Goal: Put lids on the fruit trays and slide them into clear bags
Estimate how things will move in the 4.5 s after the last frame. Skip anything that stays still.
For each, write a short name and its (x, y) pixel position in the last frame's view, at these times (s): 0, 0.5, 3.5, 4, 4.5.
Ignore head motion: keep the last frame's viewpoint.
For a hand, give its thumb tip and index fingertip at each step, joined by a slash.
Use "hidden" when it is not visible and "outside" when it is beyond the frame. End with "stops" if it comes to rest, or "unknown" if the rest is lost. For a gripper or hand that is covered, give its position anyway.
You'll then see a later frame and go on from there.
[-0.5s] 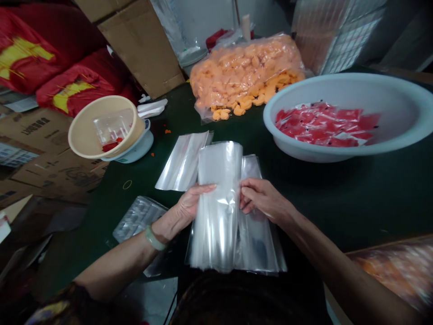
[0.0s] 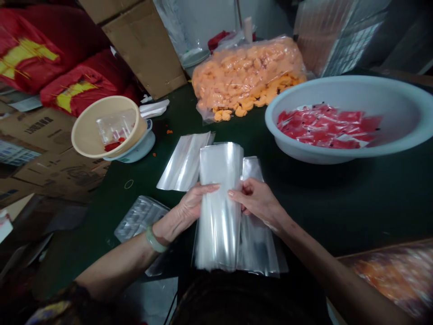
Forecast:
stack of clear plastic bags: (219, 206) (224, 208) (238, 216) (248, 218) (243, 211)
left hand: (221, 189)/(224, 188) (226, 189)/(230, 182) (214, 201)/(205, 203) (231, 203)/(229, 198) (215, 174)/(227, 182)
right hand: (229, 193)/(238, 191) (233, 193)/(238, 190) (260, 191)/(265, 186) unknown

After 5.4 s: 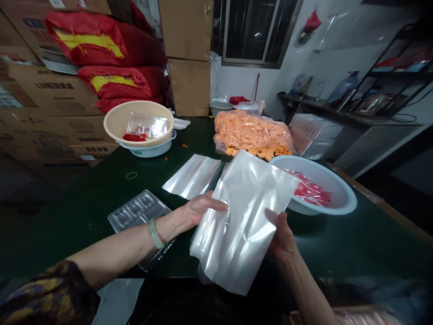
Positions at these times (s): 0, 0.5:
stack of clear plastic bags: (242, 221) (237, 238)
right hand: (278, 208)/(256, 207) (248, 226)/(249, 224)

